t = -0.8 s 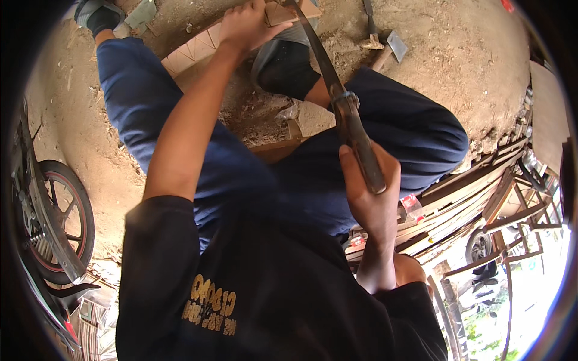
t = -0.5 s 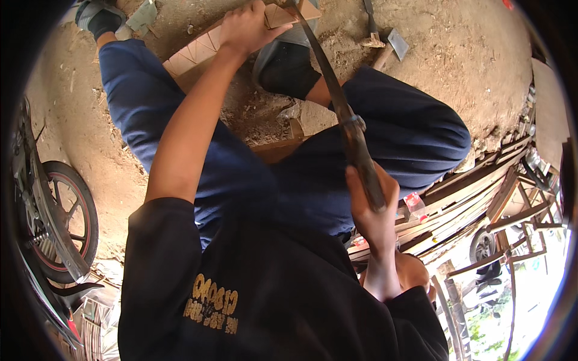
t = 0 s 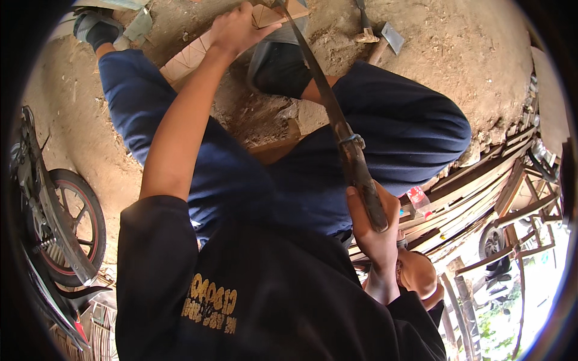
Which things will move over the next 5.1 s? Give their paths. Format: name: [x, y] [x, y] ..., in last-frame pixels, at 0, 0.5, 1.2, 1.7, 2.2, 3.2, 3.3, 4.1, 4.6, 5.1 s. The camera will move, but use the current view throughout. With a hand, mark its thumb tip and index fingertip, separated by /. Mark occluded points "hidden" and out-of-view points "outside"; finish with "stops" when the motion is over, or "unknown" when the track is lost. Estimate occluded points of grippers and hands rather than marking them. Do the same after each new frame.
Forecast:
hand saw with wooden handle: [348, 142] [359, 170] [347, 163] [345, 162] [345, 157] [351, 154] [344, 127] [340, 113] [354, 160] [340, 120]
right hand: [351, 191]/[354, 197] [362, 218]/[362, 220] [346, 215]/[351, 225] [342, 219]/[344, 226] [345, 207]/[351, 216] [353, 195]/[352, 193] [346, 181]/[346, 182] [346, 166]/[352, 179] [354, 203]/[356, 211] [348, 172]/[350, 179]

